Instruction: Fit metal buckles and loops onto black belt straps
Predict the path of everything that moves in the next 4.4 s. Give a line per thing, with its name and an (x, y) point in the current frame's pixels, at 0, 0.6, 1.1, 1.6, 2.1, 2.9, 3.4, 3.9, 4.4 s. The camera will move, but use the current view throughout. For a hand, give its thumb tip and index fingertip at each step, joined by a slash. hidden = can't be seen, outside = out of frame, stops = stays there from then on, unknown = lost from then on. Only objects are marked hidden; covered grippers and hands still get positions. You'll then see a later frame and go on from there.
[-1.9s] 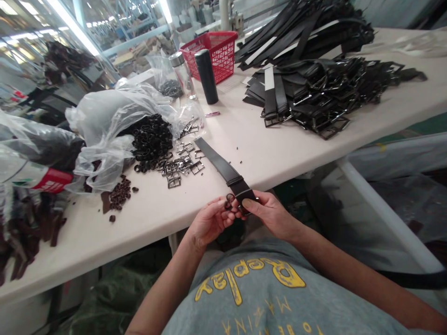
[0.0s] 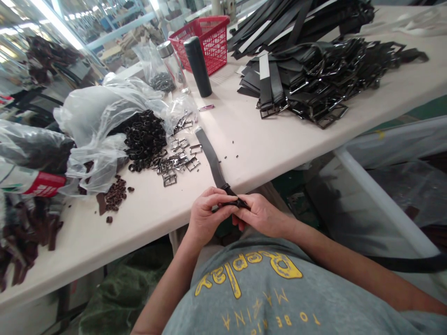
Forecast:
black belt strap with buckle: (217, 173) (222, 169) (215, 180) (211, 191) (213, 194) (277, 56) (257, 82) hidden hidden
left hand: (238, 208)/(237, 201) (230, 201)/(224, 196) (223, 185)/(234, 182) (228, 201)/(234, 190) (232, 209)/(239, 194) (195, 187)/(191, 174) (196, 189)/(197, 178) unknown
right hand: (229, 212)/(233, 217) (233, 196)/(233, 205) (233, 202)/(237, 211) (231, 202)/(233, 211) (236, 204)/(225, 210) (303, 65)/(296, 86) (251, 117)/(249, 114) (244, 137)/(241, 136) (243, 135)/(242, 136)

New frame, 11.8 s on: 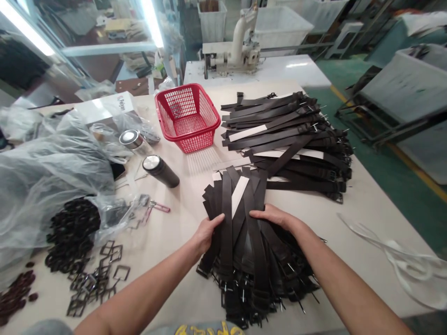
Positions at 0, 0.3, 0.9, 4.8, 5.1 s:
bundle of black buckled straps: (248, 242) (248, 243) (247, 255) (291, 196) (297, 196)
left hand: (225, 215)/(226, 217) (232, 221)/(229, 216) (224, 226)/(223, 222) unknown
right hand: (249, 213)/(249, 214) (248, 220)/(243, 215) (244, 234)/(235, 219) (270, 186)/(273, 172) (336, 203)/(347, 190)

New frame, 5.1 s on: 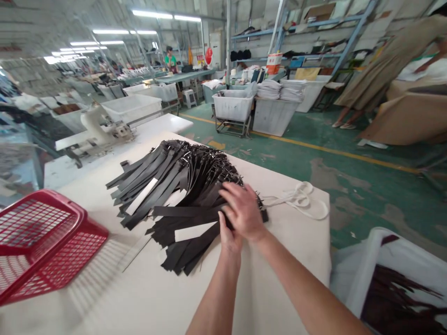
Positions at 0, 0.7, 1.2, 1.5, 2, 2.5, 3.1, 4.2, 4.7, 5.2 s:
bundle of black buckled straps: (216, 217) (224, 209) (223, 212) (229, 209) (229, 209) (229, 209) (233, 208) (213, 191) (190, 213) (190, 213)
right hand: (228, 208)/(224, 193) (285, 219)/(286, 210) (285, 219)/(286, 209) (284, 219)/(284, 208) (284, 219)/(285, 208) (285, 218)/(285, 209) (243, 214)/(246, 195) (197, 197)/(194, 185) (196, 212)/(201, 194) outside

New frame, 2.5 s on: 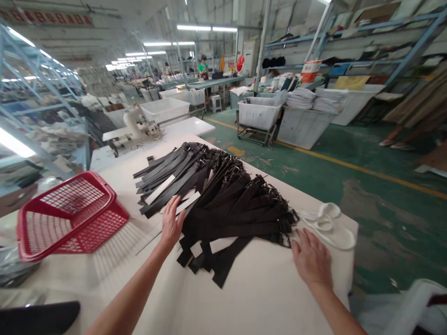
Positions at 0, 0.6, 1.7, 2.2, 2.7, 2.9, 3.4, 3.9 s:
bundle of black buckled straps: (234, 219) (240, 217) (223, 196) (185, 225) stops
left hand: (182, 211)/(179, 200) (152, 282)/(152, 263) unknown
right hand: (297, 241)/(299, 231) (251, 226)/(256, 207) (207, 200)/(207, 188) (204, 214)/(212, 197) outside/(143, 320) outside/(141, 324) outside/(140, 325) outside/(147, 320)

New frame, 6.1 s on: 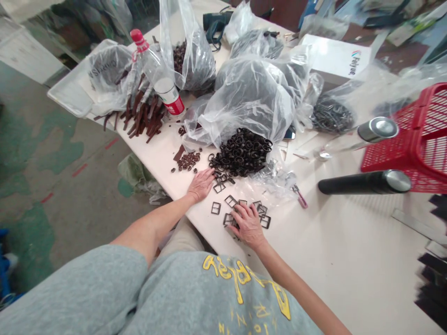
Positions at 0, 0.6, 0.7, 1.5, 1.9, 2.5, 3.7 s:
pile of metal buckles: (242, 215) (249, 220) stops
small clear plastic bag: (277, 181) (277, 181) (277, 181) (273, 175) (268, 186) (306, 197) (290, 201)
right hand: (228, 222)/(230, 212) (222, 213)/(223, 202) (228, 217)/(228, 208) (274, 159)/(277, 162) (291, 183)/(285, 186) (360, 208)/(348, 205) (300, 217)/(298, 205)

